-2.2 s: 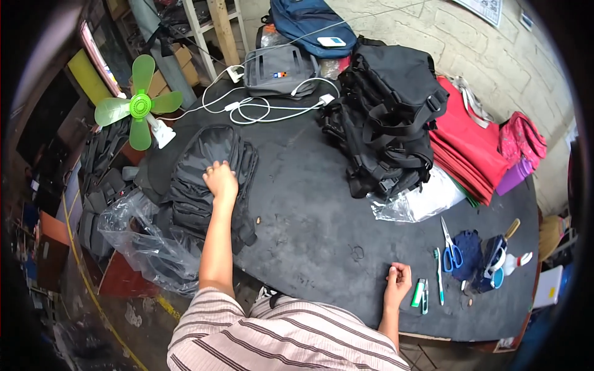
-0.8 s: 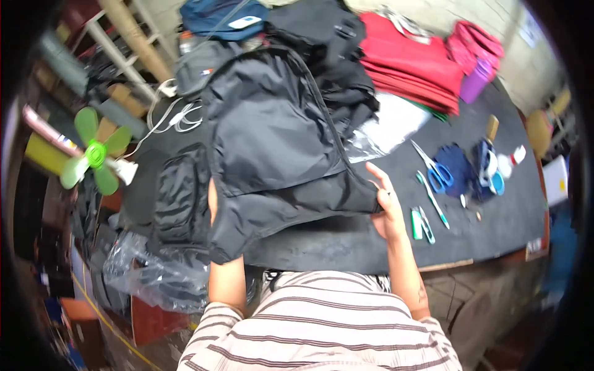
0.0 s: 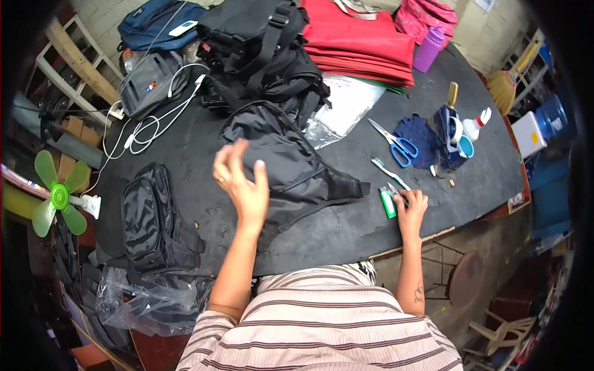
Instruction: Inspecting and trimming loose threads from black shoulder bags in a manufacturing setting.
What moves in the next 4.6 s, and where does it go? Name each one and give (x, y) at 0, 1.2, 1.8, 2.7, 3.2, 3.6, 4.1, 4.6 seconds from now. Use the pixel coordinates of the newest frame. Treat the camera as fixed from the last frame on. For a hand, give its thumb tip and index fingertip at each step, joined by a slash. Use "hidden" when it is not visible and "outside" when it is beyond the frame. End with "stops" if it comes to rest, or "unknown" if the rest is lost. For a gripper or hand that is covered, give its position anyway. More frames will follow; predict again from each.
black sling bag: (283, 167) (322, 167) (318, 148) (326, 149) (325, 148) (313, 140) (328, 147) (331, 148)
small green thread snips: (396, 194) (380, 194) (374, 186) (379, 158) (382, 156) (393, 183) stops
small white chalk piece: (432, 171) (432, 171) (432, 171) (432, 171) (432, 171) (426, 169) (414, 166) (396, 161)
left hand: (260, 166)/(244, 151) (307, 203)/(314, 189) (283, 152)/(296, 147) (311, 178)/(310, 162) (312, 158)/(294, 129) (305, 155)/(291, 127) (327, 162)/(325, 142) (332, 162)/(329, 140)
right hand: (400, 198)/(404, 193) (368, 189)/(372, 185) (361, 194)/(358, 175) (355, 163)/(357, 162) (367, 162)/(371, 156) (413, 171)/(420, 165) (429, 179)/(434, 177) (399, 166)/(407, 161)

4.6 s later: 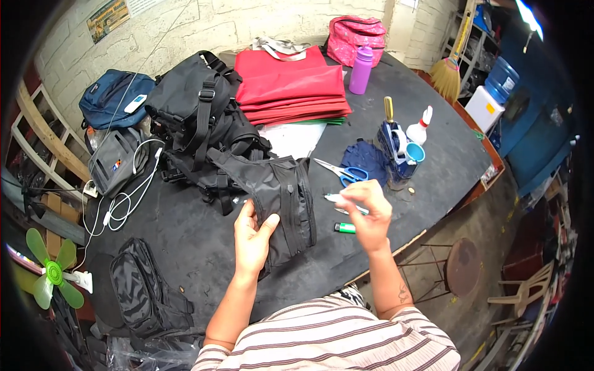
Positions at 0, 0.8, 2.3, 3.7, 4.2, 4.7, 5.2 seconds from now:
black sling bag: (277, 202) (275, 204) (314, 195) (526, 259) (390, 279) (453, 251) hidden
small white chalk piece: (336, 198) (311, 202) (367, 197) stops
left hand: (279, 215)/(272, 197) (277, 217)/(271, 196) (247, 227)/(252, 211) (352, 268)/(354, 267) stops
right hand: (342, 201)/(346, 195) (321, 203)/(325, 199) (351, 248)/(324, 214) (516, 266)/(517, 268) (400, 279)/(410, 277) (450, 260)/(460, 259) unknown

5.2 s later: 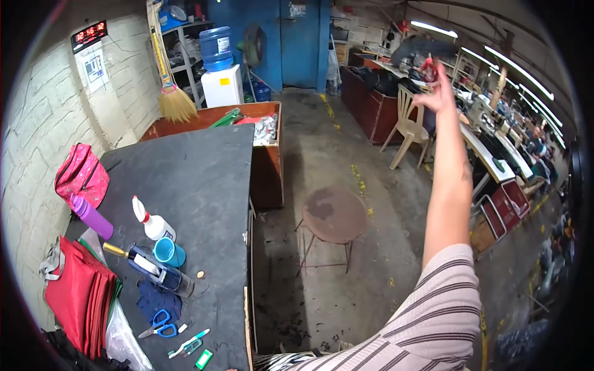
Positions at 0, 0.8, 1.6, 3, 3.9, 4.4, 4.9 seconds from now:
small green thread snips: (191, 348) (191, 348) (191, 348) (192, 345) outside outside (194, 362)
right hand: (431, 69)/(422, 83) (286, 358)/(288, 354) outside (200, 343)/(194, 337) outside outside (198, 366)/(202, 357)

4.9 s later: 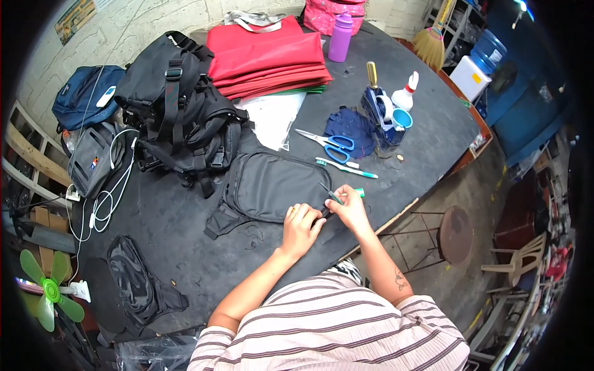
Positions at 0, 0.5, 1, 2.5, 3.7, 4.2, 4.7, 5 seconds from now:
black sling bag: (276, 188) (275, 190) hidden (270, 194) (274, 195) (287, 200) (240, 158) (257, 174)
small green thread snips: (331, 194) (337, 192) (334, 216) (339, 215) (348, 195) (361, 178) (369, 161) (314, 163)
right hand: (325, 199)/(335, 198) (328, 204)/(337, 198) (336, 223)/(341, 214) (339, 220)/(345, 209) (336, 202)/(346, 187) (342, 189)/(349, 179) (366, 163)/(355, 167) (305, 175)/(305, 161)

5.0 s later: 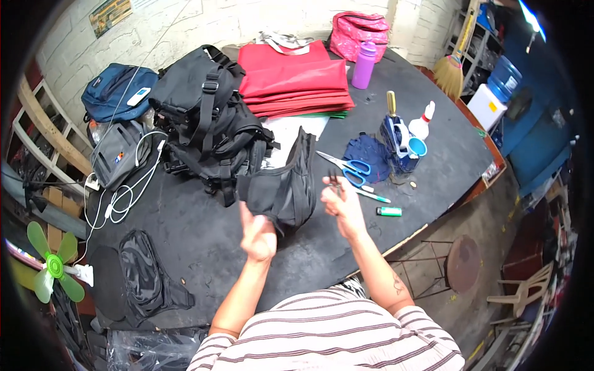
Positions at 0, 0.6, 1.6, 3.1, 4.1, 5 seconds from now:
black sling bag: (283, 185) (288, 185) (290, 181) (292, 192) (298, 212) (298, 210)
small green thread snips: (334, 183) (319, 191) (317, 188) (338, 202) (376, 224) (378, 206)
left hand: (259, 217)/(243, 185) (291, 186)/(293, 179) (300, 187)/(300, 182) (301, 235)/(303, 206) (226, 250)/(234, 251) (232, 253)/(233, 256)
right hand: (325, 192)/(326, 180) (302, 202)/(309, 188) (320, 192)/(323, 186) (331, 216)/(327, 201) (391, 216)/(393, 208) (378, 212)/(379, 207)

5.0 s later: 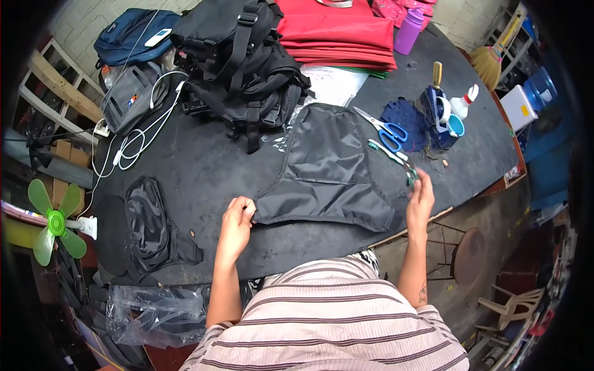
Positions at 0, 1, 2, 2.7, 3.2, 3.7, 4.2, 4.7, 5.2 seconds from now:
black sling bag: (327, 167) (322, 171) (321, 194) (319, 194) (354, 101) (364, 113) (370, 116) (365, 132) (341, 150)
small green thread snips: (411, 176) (348, 171) (329, 138) (327, 131) (405, 86) (412, 91) (447, 122) (419, 154) (403, 171)
left hand: (249, 207)/(249, 212) (265, 223)/(259, 212) (301, 122)/(300, 125) (289, 119)/(295, 125) (375, 147)/(378, 137) (360, 139)/(347, 112) (365, 138)/(354, 99) (400, 116)/(394, 64) (303, 141)/(310, 130)
right hand: (410, 183)/(410, 178) (341, 174)/(345, 165) (332, 149)/(339, 141) (328, 135)/(334, 130) (390, 94)/(384, 85) (411, 100)/(391, 84) (430, 110)/(419, 119) (400, 137)/(392, 119) (403, 179)/(408, 165)

